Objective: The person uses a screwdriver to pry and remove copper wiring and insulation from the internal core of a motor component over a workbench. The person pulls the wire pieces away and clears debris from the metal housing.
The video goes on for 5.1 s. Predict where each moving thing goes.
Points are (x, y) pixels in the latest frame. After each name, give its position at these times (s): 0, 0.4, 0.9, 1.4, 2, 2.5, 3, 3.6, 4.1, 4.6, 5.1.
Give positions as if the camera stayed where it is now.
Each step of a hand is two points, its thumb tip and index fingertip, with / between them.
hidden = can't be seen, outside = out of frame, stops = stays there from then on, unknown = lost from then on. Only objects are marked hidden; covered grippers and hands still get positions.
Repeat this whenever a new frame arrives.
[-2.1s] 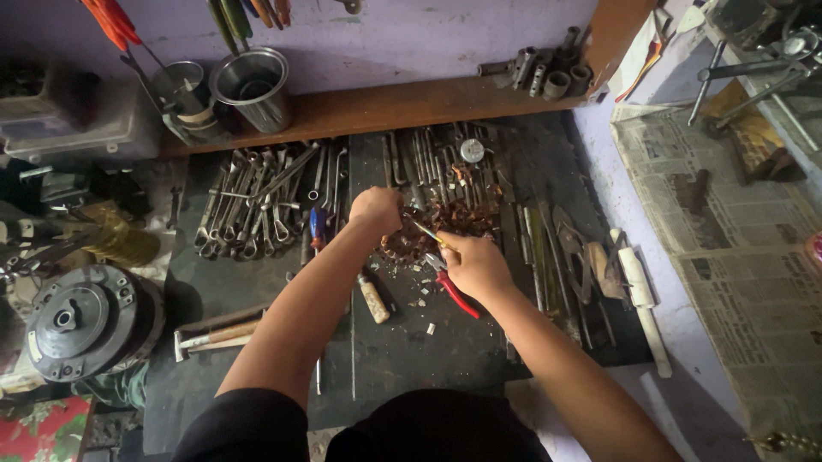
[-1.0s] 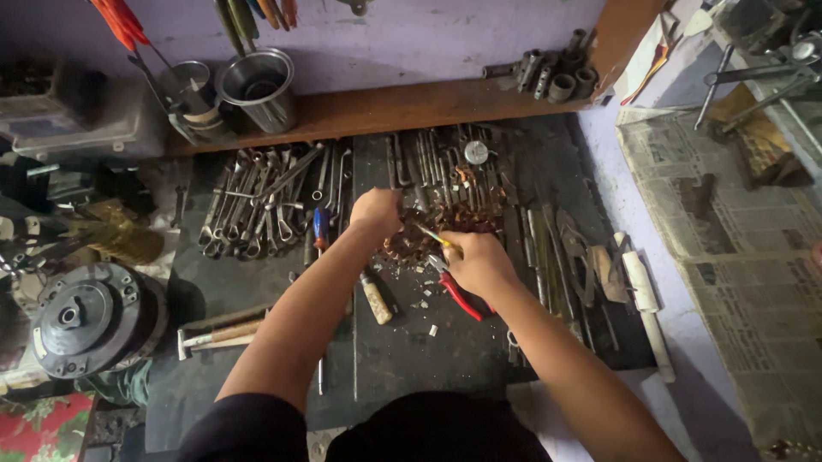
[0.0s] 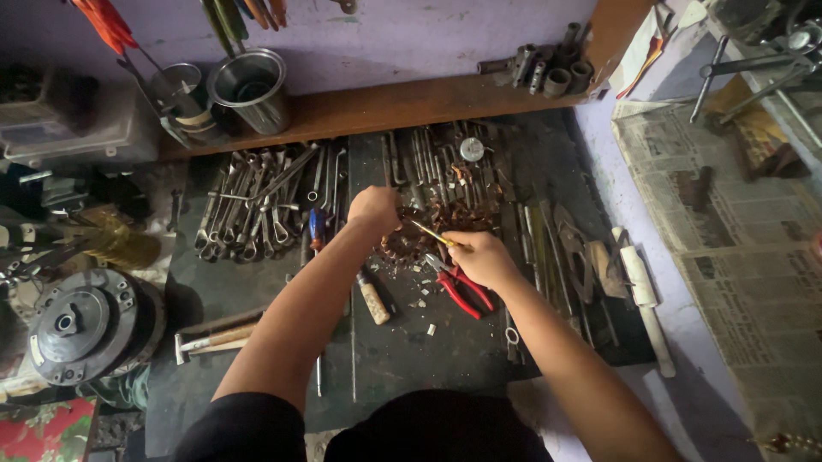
yellow-handled screwdriver: (444, 240) (446, 237) (444, 233) (426, 228) (444, 235) (448, 235) (444, 238) (444, 238) (438, 232) (422, 225) (423, 228)
right hand: (450, 249)/(443, 235) (452, 246)/(438, 226) (450, 245)/(435, 226) (426, 236)/(419, 222) (449, 243)/(439, 225) (451, 241)/(444, 227) (449, 244)/(442, 229) (446, 243)/(439, 231) (447, 242)/(435, 230) (441, 251)/(424, 233) (430, 245)/(419, 225)

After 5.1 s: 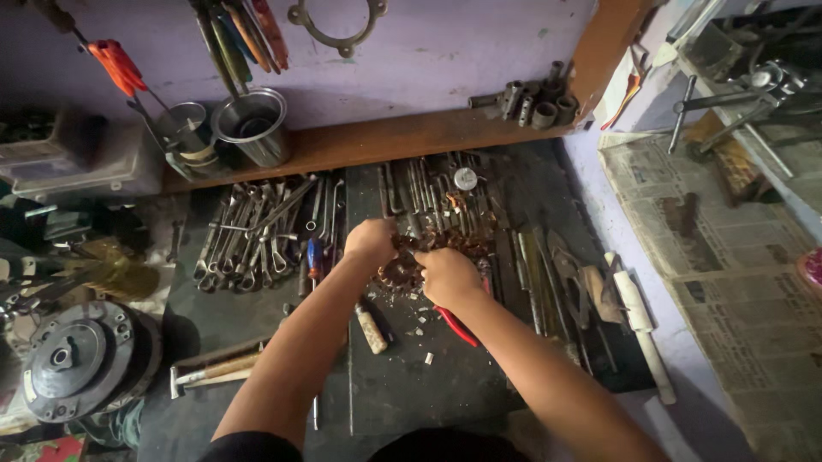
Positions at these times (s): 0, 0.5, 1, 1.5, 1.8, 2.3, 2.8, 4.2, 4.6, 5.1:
yellow-handled screwdriver: (419, 257) (441, 267) (444, 268) (433, 261) (439, 265) (440, 262) (505, 275) (509, 285) stops
left hand: (394, 250)/(395, 231) (395, 256)/(389, 235) (387, 249)/(399, 235) (393, 250)/(401, 238) (390, 251)/(397, 241) (396, 250)/(401, 239) (396, 253)/(393, 248) (398, 255)/(379, 249) (403, 252)/(383, 251) (397, 251)/(386, 254)
right hand: (426, 273)/(415, 253) (448, 279)/(436, 265) (454, 282)/(443, 264) (437, 270)/(428, 258) (443, 272)/(433, 256) (443, 278)/(436, 264) (510, 282)/(506, 270) (402, 240)/(396, 235) (411, 235)/(408, 233) (409, 235)/(409, 231)

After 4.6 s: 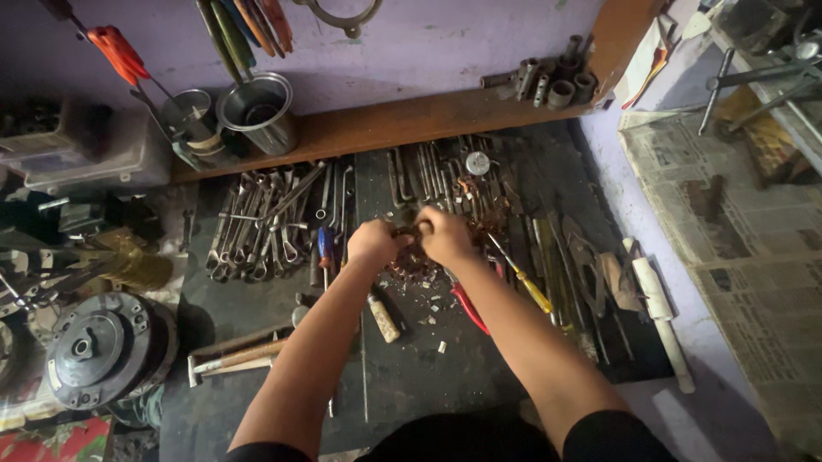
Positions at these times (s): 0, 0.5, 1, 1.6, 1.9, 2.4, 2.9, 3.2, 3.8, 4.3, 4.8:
left hand: (412, 242)/(392, 241) (406, 241)/(395, 244) (383, 198)/(385, 202) (384, 159)/(384, 152) (385, 245)/(390, 219) (388, 209)/(385, 208) (404, 201)/(405, 203) (409, 207)/(409, 206) (403, 204)/(407, 208) (383, 202)/(388, 202) (401, 201)/(404, 204)

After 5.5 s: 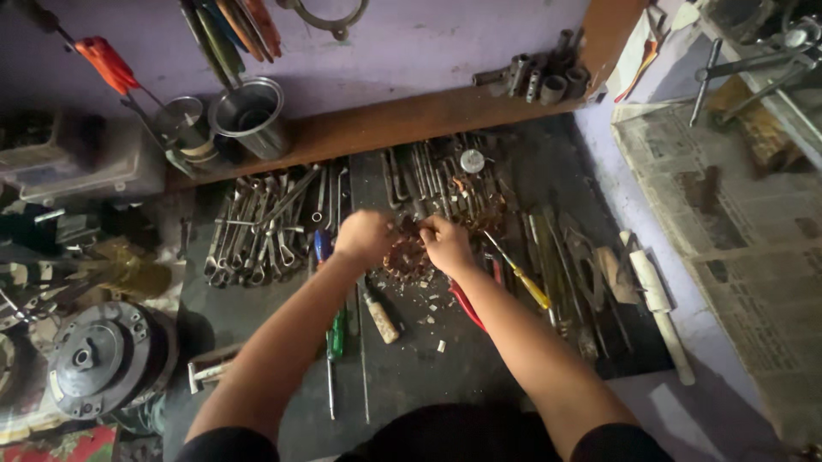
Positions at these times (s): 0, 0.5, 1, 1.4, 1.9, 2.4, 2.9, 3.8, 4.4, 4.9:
left hand: (391, 237)/(389, 225) (399, 233)/(392, 229) (395, 231)/(393, 228) (398, 224)/(395, 222) (397, 224)/(401, 220) (404, 231)/(404, 222) (404, 229)/(397, 215) (396, 221)/(398, 216) (403, 227)/(402, 222) (410, 246)/(410, 228)
right hand: (420, 231)/(419, 227) (422, 228)/(422, 225) (417, 223)/(417, 216) (406, 233)/(404, 220) (420, 225)/(415, 215) (414, 235)/(415, 218) (422, 248)/(409, 229) (426, 239)/(420, 233) (420, 238)/(426, 203) (418, 244)/(422, 238)

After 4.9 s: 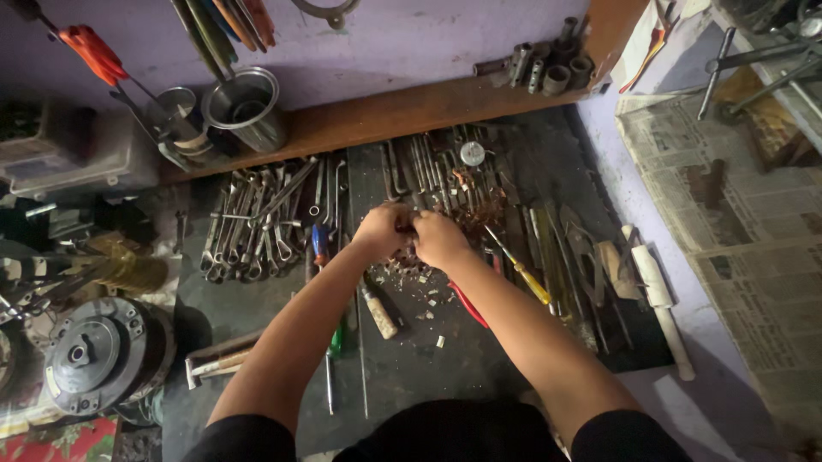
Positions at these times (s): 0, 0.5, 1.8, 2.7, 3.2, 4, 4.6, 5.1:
left hand: (409, 240)/(409, 222) (403, 219)/(405, 210) (408, 205)/(408, 200) (386, 222)/(384, 219) (402, 185)/(400, 173) (383, 249)/(391, 234) (383, 247)/(393, 235) (393, 240)/(407, 215)
right hand: (417, 238)/(421, 232) (414, 233)/(414, 222) (415, 235)/(412, 214) (505, 230)/(503, 223) (475, 247)/(474, 232) (418, 225)/(403, 222) (413, 234)/(414, 230) (420, 214)/(427, 211)

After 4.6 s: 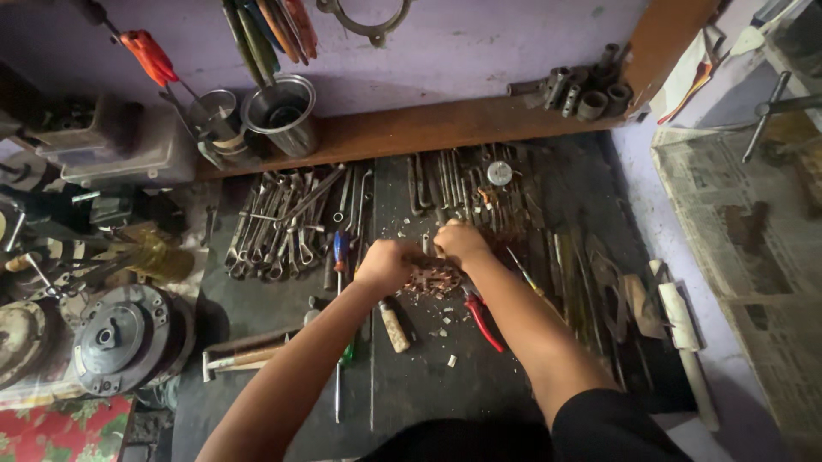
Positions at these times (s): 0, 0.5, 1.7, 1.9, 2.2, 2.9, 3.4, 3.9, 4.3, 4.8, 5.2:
left hand: (410, 265)/(421, 254) (420, 259)/(437, 236) (436, 255)/(432, 247) (438, 254)/(438, 251) (430, 261)/(433, 257) (440, 249)/(436, 239) (419, 242)/(429, 225) (433, 248)/(437, 241) (416, 239)/(421, 230) (409, 195)/(410, 178) (426, 267)/(424, 248)
right hand: (440, 252)/(441, 248) (450, 235)/(457, 232) (463, 239)/(468, 236) (464, 240)/(470, 237) (465, 240)/(471, 240) (461, 243)/(468, 241) (467, 241)/(473, 241) (468, 243)/(473, 242) (449, 256)/(457, 243) (456, 253)/(460, 242) (460, 253)/(455, 239)

